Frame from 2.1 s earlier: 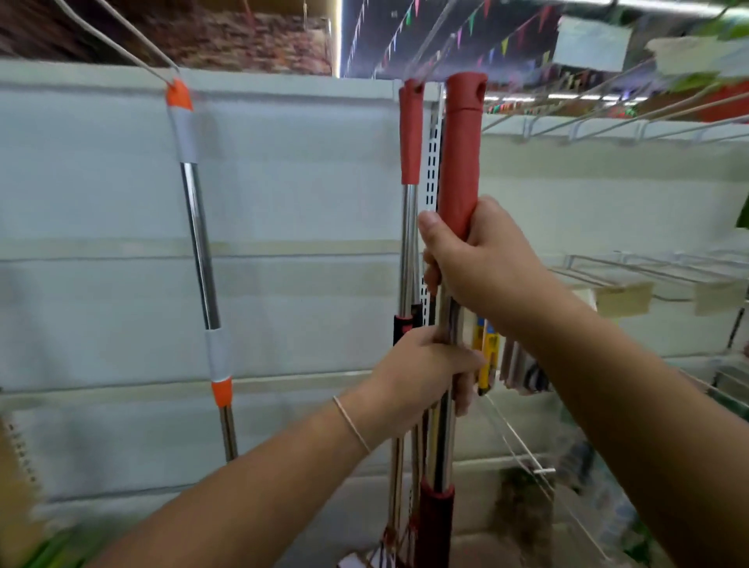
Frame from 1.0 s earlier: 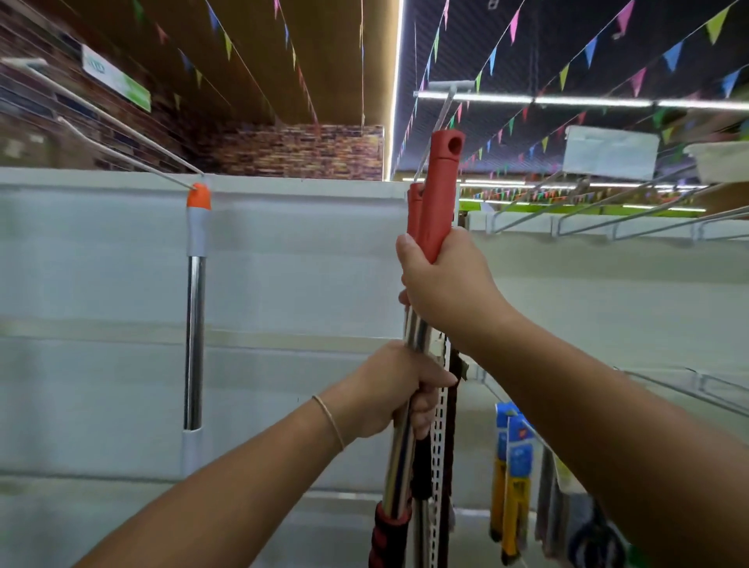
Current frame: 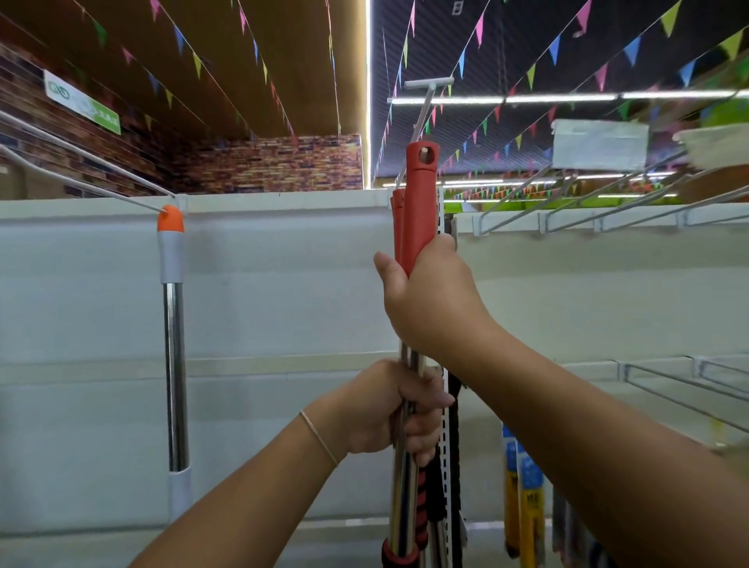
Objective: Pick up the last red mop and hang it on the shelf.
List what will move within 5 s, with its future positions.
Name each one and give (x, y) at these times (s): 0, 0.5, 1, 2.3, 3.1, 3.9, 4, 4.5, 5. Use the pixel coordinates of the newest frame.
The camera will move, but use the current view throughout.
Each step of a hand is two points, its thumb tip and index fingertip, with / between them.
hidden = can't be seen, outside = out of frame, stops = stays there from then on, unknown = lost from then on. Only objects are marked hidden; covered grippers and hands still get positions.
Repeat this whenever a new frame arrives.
red mop with steel pole: (410, 386) (413, 410) (402, 431) (396, 493) outside outside outside outside outside
red mop with steel pole: (435, 480) (435, 480) (435, 480) (435, 480) (435, 480) outside outside outside outside
left hand: (451, 405)/(422, 407) (449, 392)/(444, 399) (412, 355)/(406, 376) (425, 490)/(408, 491) outside outside outside outside outside
right hand: (379, 248)/(415, 250) (384, 261)/(416, 267) (386, 261)/(410, 262) (388, 375)/(419, 346) (411, 543)/(419, 498) outside outside outside outside

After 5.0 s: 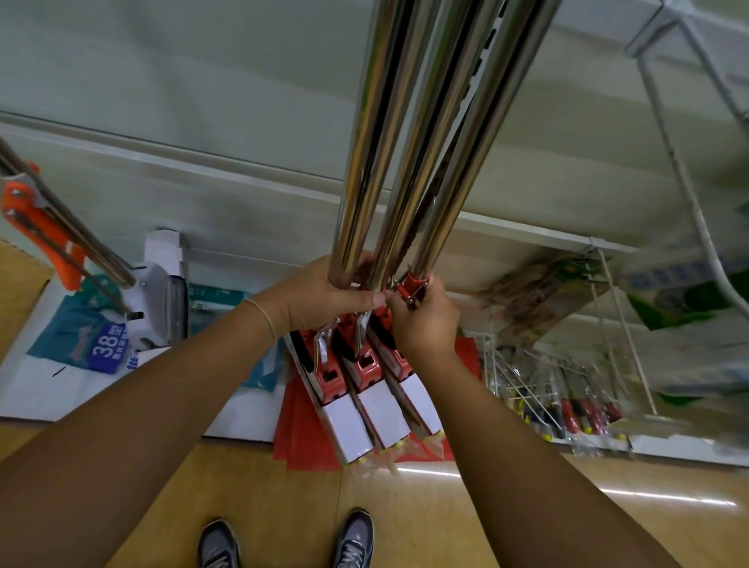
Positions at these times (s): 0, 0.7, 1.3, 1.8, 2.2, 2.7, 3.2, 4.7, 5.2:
red mop with steel pole: (351, 240) (324, 252) (333, 262) (339, 268) (340, 259) (354, 264) (354, 266) (416, 170) (412, 166)
red mop with steel pole: (392, 240) (337, 253) (339, 262) (343, 274) (362, 263) (369, 252) (363, 261) (397, 107) (397, 107)
red mop with steel pole: (431, 246) (394, 229) (390, 213) (380, 106) stops
left hand: (393, 296)/(403, 277) (347, 303)/(348, 290) (349, 310)/(355, 301) (361, 304)/(366, 293) (359, 299)/(361, 288) (366, 300)/(364, 299) (372, 307)/(345, 339) (417, 204)/(385, 221) (422, 213)/(388, 216)
right hand: (390, 291)/(404, 281) (370, 275)/(381, 255) (373, 249)/(381, 235) (346, 360)/(351, 317) (330, 346)/(345, 303) (351, 299)/(355, 288) (386, 319)/(392, 321) unknown

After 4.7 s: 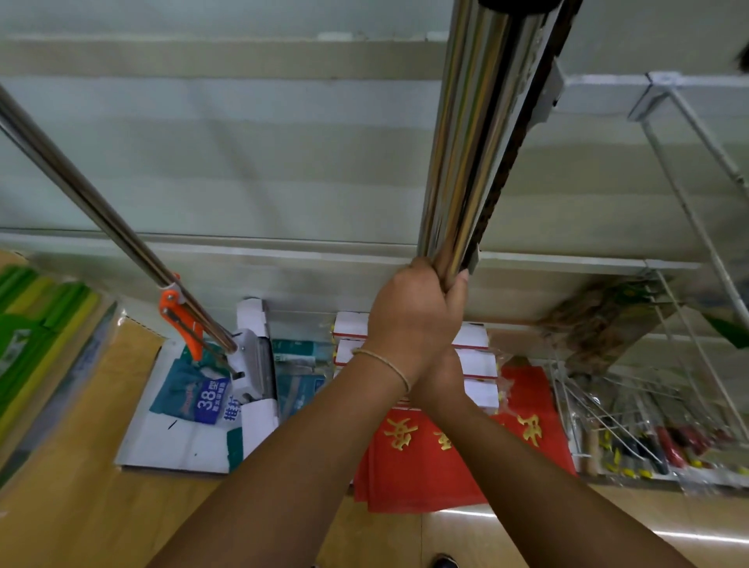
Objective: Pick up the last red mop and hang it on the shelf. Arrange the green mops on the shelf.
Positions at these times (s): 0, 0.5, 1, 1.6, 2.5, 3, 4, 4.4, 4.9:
red mop with steel pole: (456, 234) (453, 225) (447, 234) (410, 331) stops
orange and white mop: (117, 228) (117, 228) (117, 228) (117, 228) (143, 172) (133, 168) (139, 149) (161, 149) (140, 136)
left hand: (461, 268)/(436, 283) (467, 276)/(438, 279) (404, 316)/(400, 285) (222, 298)/(241, 253) (45, 236)/(61, 208) (123, 244)/(142, 229) (131, 201)/(128, 203) (151, 192)/(146, 192) (146, 195)/(148, 195)

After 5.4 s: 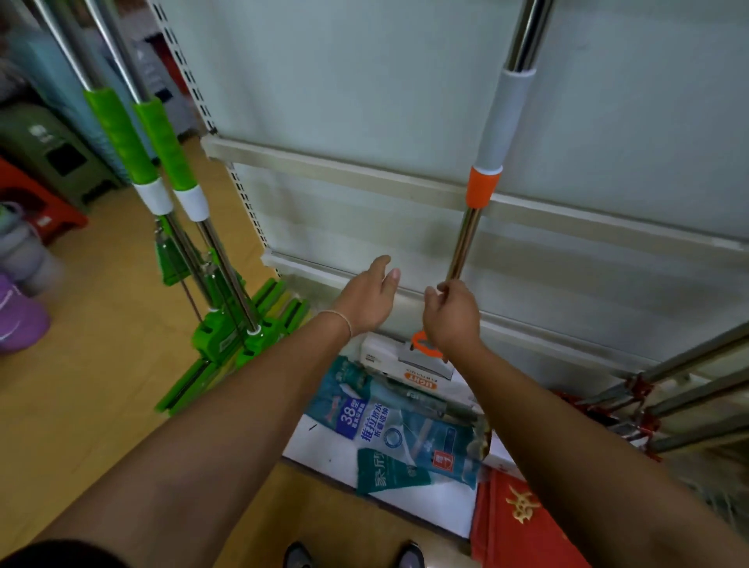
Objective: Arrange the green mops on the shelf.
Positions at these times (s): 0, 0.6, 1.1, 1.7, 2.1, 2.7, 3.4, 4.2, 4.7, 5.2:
green sponge mop: (201, 225) (201, 225) (201, 225) (220, 209) (222, 209) (228, 212) (224, 189) (219, 178) (219, 178) hidden
green sponge mop: (167, 220) (167, 220) (167, 220) (182, 202) (200, 208) (187, 210) (140, 212) (172, 218) (218, 210) (243, 197)
left hand: (396, 270)/(387, 257) (165, 248)/(184, 235) (131, 233)/(129, 221) (182, 234)/(195, 215) (189, 247)/(197, 237) (181, 243)/(182, 231) (132, 247)/(126, 230) (161, 247)/(157, 230) (203, 233)/(190, 219) (230, 225)/(226, 212)
right hand: (429, 287)/(437, 290) (246, 262)/(273, 255) (191, 251)/(226, 243) (196, 260)/(220, 262) (199, 257)/(222, 262) (223, 272)/(240, 266) (240, 259)/(243, 245) (215, 293)/(226, 280) (203, 276)/(208, 271) (228, 255)/(242, 247)

